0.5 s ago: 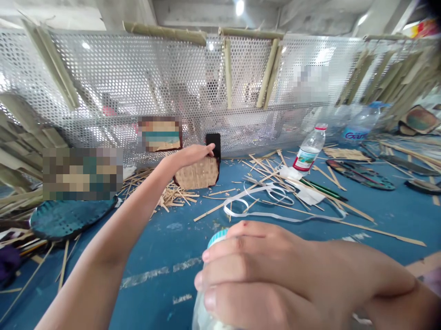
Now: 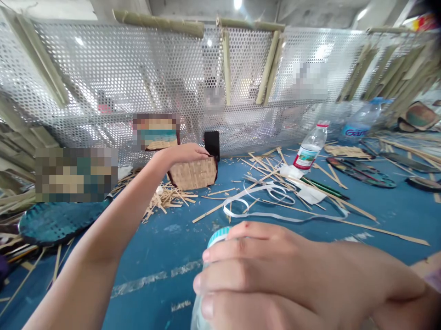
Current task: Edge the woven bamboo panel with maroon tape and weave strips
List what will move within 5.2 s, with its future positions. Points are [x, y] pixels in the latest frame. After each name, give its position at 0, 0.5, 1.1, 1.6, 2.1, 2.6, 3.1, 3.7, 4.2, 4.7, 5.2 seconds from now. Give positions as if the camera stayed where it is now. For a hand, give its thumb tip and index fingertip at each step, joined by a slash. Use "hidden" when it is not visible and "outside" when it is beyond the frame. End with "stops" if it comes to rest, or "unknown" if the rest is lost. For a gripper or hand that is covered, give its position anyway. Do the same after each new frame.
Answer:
woven bamboo panel with maroon edging: [194, 172] [195, 171] [196, 172] [196, 172] [196, 173] [213, 165] [209, 167] [203, 166] [200, 160] [201, 155] [195, 164]
clear drinking bottle with light blue lid and straw: [219, 289] [228, 293] [238, 281] [251, 284] [256, 288] [257, 301] [257, 294] [263, 304] [375, 209] [398, 200] [406, 207]
left hand: [208, 158]/[211, 159] [212, 156]/[213, 158] [217, 157]/[215, 160] [219, 154]/[217, 156] [217, 160]/[215, 160] [200, 146]/[203, 143] [202, 148]/[202, 151] [195, 151]/[195, 154] [186, 141]/[188, 144] [185, 133]/[187, 137] [181, 131]/[185, 137]
right hand: outside/[199, 299] outside outside/[234, 313] outside/[258, 315] outside outside outside outside/[235, 309] [382, 207]/[392, 201] [396, 191]/[437, 180] [225, 141]/[228, 138]

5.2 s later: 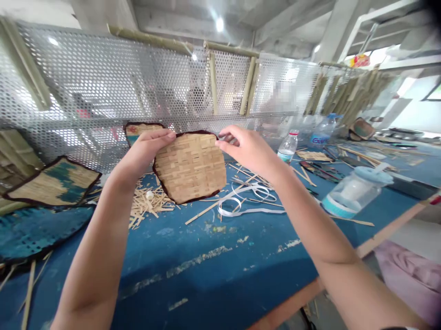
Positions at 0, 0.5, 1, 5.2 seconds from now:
woven bamboo panel with maroon edging: [190, 166] [180, 165] [185, 142] [163, 133]
white-handled scissors: [258, 191] [258, 191] [258, 191] [215, 141]
left hand: [177, 136]/[180, 142] [169, 135]/[172, 138] [158, 124]/[160, 131] [132, 128]/[132, 124]
right hand: [216, 145]/[219, 142] [212, 145]/[214, 150] [215, 141]/[212, 140] [217, 139]/[205, 157]

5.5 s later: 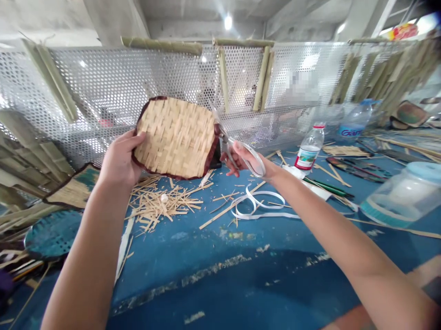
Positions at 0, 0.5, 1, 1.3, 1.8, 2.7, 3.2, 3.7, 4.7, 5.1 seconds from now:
woven bamboo panel with maroon edging: [176, 138] [179, 140] [181, 142] [183, 143] [182, 147] [173, 160] [172, 164] [171, 165] [177, 174] [171, 174]
white-handled scissors: [231, 143] [230, 144] [231, 145] [233, 146] [231, 147] [222, 162] [219, 166] [216, 166] [217, 168] [213, 170]
left hand: [149, 135]/[149, 130] [155, 140]/[154, 134] [157, 141]/[158, 135] [159, 141]/[160, 135] [159, 144]/[160, 136] [154, 149]/[155, 142] [153, 152]/[156, 145] [153, 152]/[155, 145] [166, 158]/[169, 151] [158, 157]/[160, 152]
right hand: [231, 143]/[224, 161] [232, 145]/[228, 162] [231, 147]/[231, 164] [238, 141]/[228, 165] [230, 152]/[234, 169] [215, 169]/[231, 183] [214, 169]/[219, 184] [215, 168]/[219, 184] [212, 169]/[222, 190] [211, 171]/[217, 191]

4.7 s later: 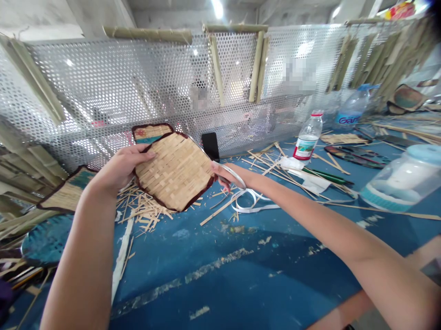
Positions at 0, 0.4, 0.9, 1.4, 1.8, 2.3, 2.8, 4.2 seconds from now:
woven bamboo panel with maroon edging: [174, 171] [167, 172] [168, 162] [168, 158] [170, 156] [170, 153] stops
white-handled scissors: [214, 163] [210, 165] [215, 154] [213, 162] [214, 157] stops
left hand: [161, 155]/[164, 148] [152, 155]/[154, 149] [150, 151]/[150, 143] [149, 153]/[147, 148] [152, 152]/[151, 145] [151, 149]/[151, 143] [144, 148]/[145, 141] [147, 148]/[149, 139]
right hand: [208, 164]/[220, 185] [208, 166]/[216, 186] [214, 155]/[216, 178] [214, 164]/[212, 184] [215, 158]/[211, 181] [215, 156]/[217, 179] stops

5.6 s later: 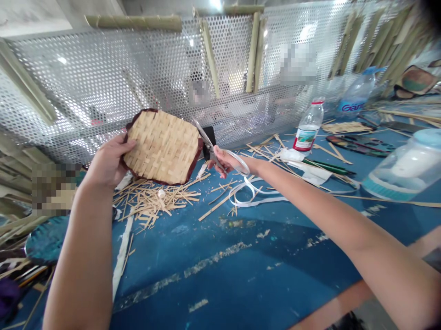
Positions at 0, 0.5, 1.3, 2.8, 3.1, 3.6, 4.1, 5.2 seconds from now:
woven bamboo panel with maroon edging: [163, 147] [166, 148] [178, 145] [177, 149] [173, 150] [175, 149] [173, 148] [169, 143]
white-handled scissors: [213, 148] [211, 146] [217, 139] [217, 143] [217, 147] [216, 143] [214, 142] [216, 139]
left hand: [140, 143]/[141, 134] [144, 145]/[146, 136] [155, 145]/[156, 136] [156, 144]/[156, 135] [153, 144]/[153, 135] [154, 145]/[155, 136] [149, 143]/[150, 135] [147, 140]/[145, 132]
right hand: [216, 145]/[210, 170] [212, 148]/[215, 172] [217, 141]/[218, 166] [214, 145]/[218, 168] [211, 149]/[218, 169] [213, 145]/[216, 167] [212, 145]/[213, 166] [214, 143]/[212, 164]

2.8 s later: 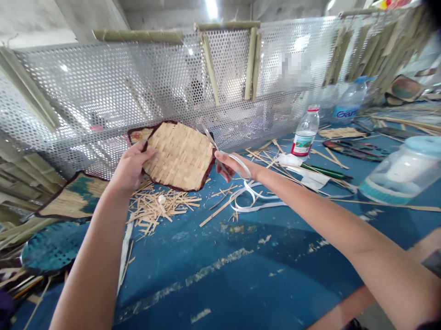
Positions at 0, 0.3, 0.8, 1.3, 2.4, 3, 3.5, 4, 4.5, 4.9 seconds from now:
woven bamboo panel with maroon edging: [178, 155] [175, 156] [177, 155] [175, 154] [171, 149] [170, 150] [171, 152] [172, 153] stops
left hand: [159, 151]/[159, 142] [155, 150]/[156, 142] [156, 151]/[157, 142] [152, 150]/[153, 142] [150, 146]/[148, 138] [149, 148]/[149, 138] [149, 149]/[149, 141] [151, 149]/[151, 140] [155, 150]/[154, 143] [154, 150]/[155, 142]

